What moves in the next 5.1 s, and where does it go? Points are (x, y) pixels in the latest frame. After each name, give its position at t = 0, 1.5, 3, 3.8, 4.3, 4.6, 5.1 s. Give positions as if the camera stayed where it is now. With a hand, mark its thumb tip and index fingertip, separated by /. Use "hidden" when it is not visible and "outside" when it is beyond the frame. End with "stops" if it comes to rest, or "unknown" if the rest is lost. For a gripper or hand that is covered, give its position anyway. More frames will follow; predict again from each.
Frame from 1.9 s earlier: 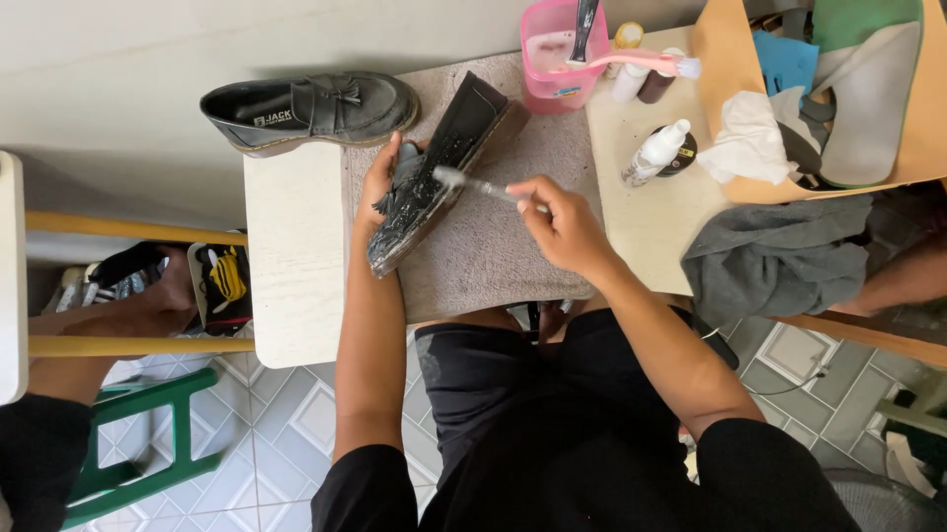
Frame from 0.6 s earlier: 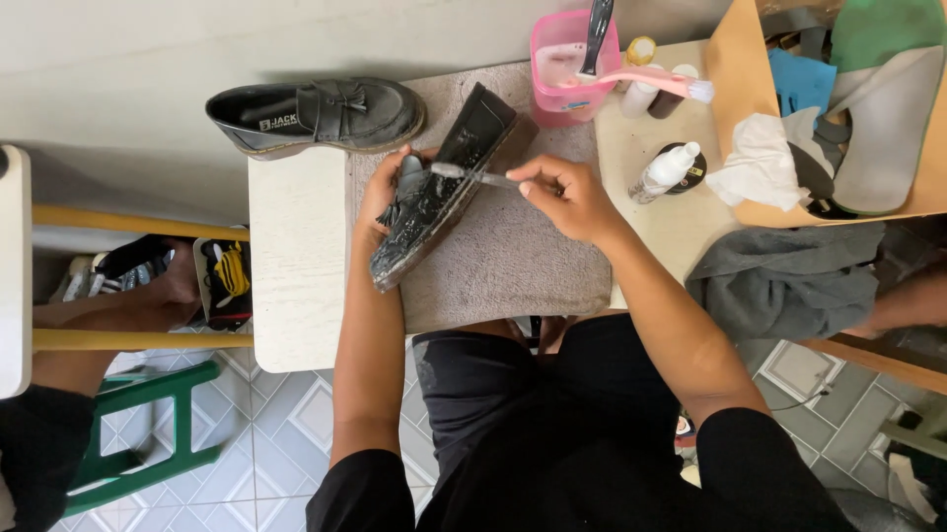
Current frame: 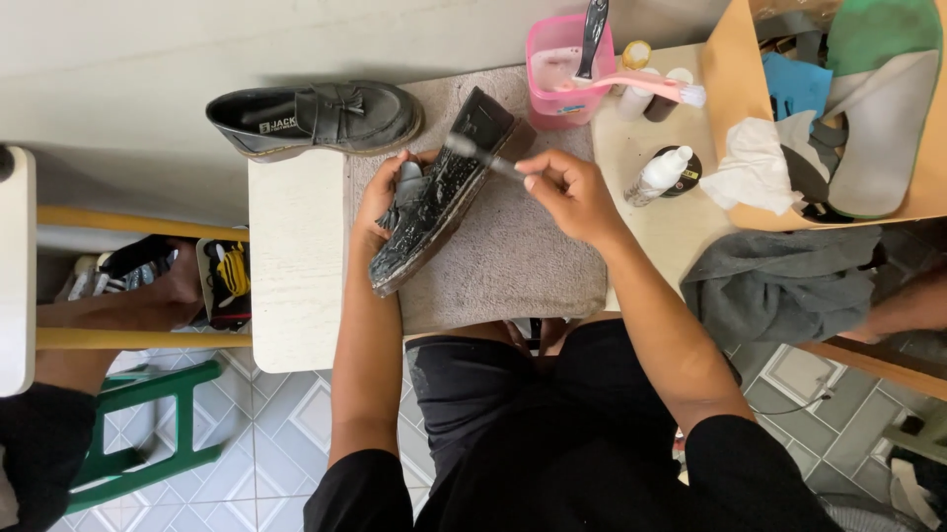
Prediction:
clear grey toothbrush: (499, 164) (518, 159) (519, 150) (496, 188) (493, 195) (485, 228) (504, 210)
right hand: (537, 177)/(526, 166) (548, 188)/(538, 180) (548, 174)/(539, 166) (523, 212)/(514, 207) (516, 219)/(508, 215) (518, 222)/(510, 218) (539, 204)/(533, 206)

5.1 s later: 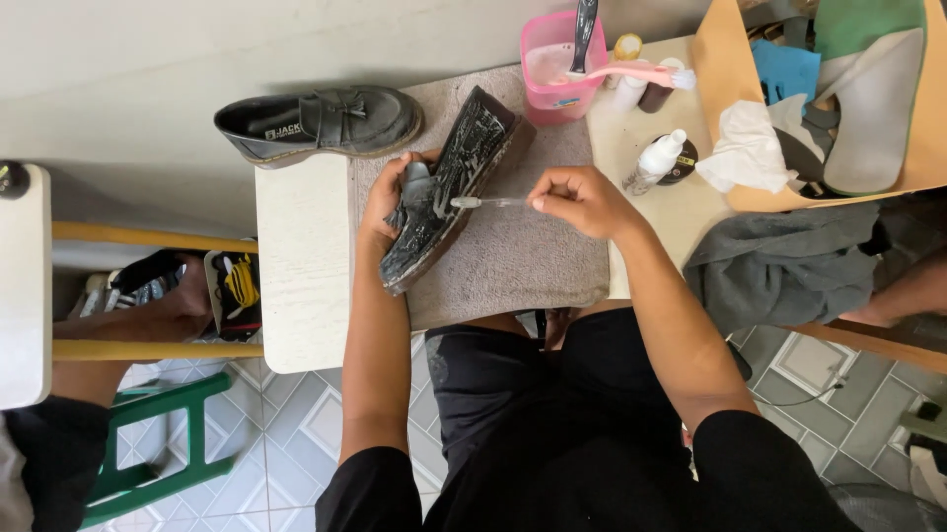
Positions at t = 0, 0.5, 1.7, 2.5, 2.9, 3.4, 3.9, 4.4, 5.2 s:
clear grey toothbrush: (505, 202) (515, 187) (512, 141) (502, 146) (513, 150) (519, 142) (520, 133) (525, 140) (512, 162)
right hand: (539, 195)/(533, 198) (544, 200)/(538, 198) (542, 154)/(533, 158) (534, 159)/(522, 173) (544, 160)/(531, 174) (548, 158)/(533, 167) (552, 158)/(536, 166) (557, 149)/(544, 150) (547, 166)/(535, 178)

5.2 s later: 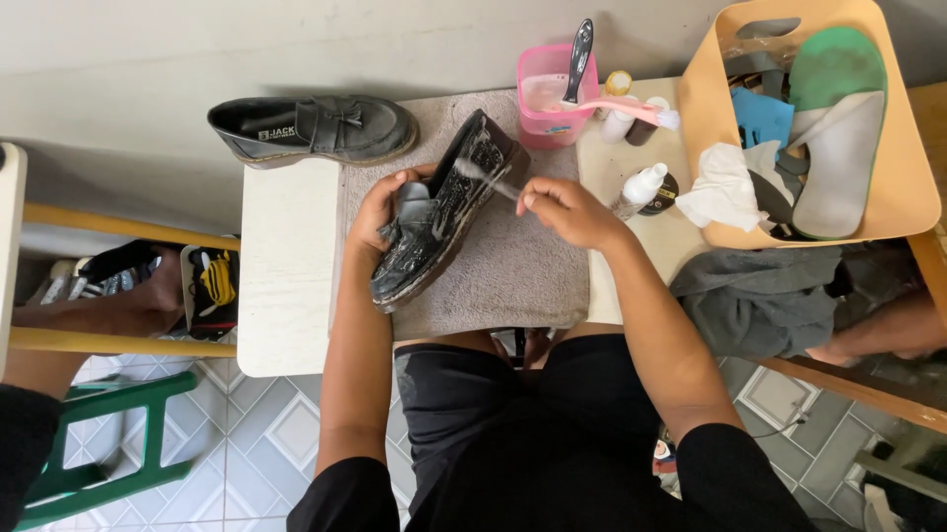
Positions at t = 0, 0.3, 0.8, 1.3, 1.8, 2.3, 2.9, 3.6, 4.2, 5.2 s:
clear grey toothbrush: (500, 186) (493, 205) (490, 203) (497, 200) (510, 180) (502, 187) (505, 207) (509, 206) (497, 216) (471, 242)
left hand: (402, 182)/(410, 202) (402, 181)/(408, 205) (399, 182)/(403, 205) (398, 174)/(408, 194) (394, 176)/(409, 195) (395, 178)/(410, 197) (395, 177)/(414, 196) (394, 171)/(416, 181) (396, 172)/(427, 175) (399, 174)/(421, 184)
right hand: (534, 193)/(522, 203) (520, 211)/(512, 227) (514, 221)/(510, 238) (517, 228)/(514, 246) (526, 210)/(519, 228) (528, 199)/(520, 217) (531, 220)/(524, 237) (531, 225)/(525, 238) (520, 235)/(514, 252) (490, 269)/(489, 282)

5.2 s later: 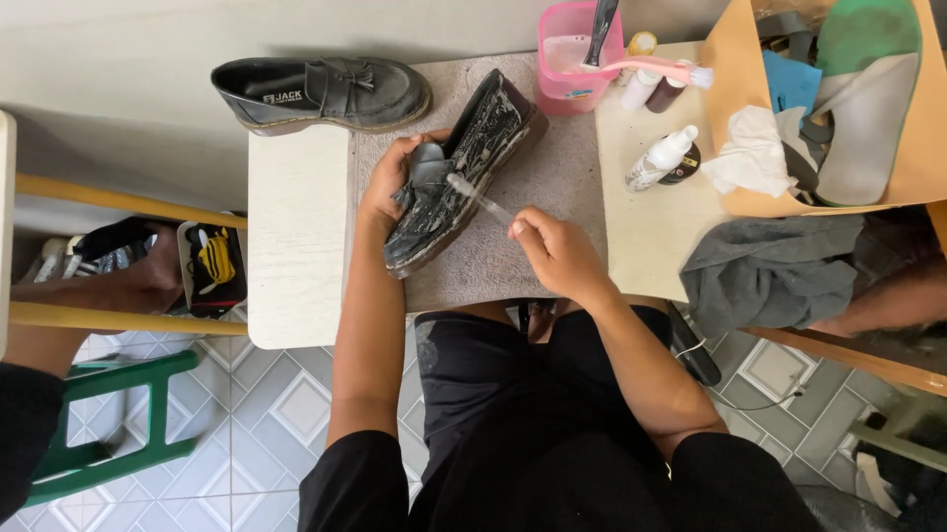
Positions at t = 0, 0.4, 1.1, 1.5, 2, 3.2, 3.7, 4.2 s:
clear grey toothbrush: (493, 208) (472, 238) (476, 255) (491, 247) (511, 210) (538, 126) (521, 157) (527, 157)
right hand: (512, 237)/(509, 250) (502, 252)/(506, 267) (509, 255)/(506, 270) (519, 256)/(515, 272) (540, 228)/(535, 246) (555, 160)/(547, 180) (555, 161)/(548, 180) (554, 179)/(546, 195)

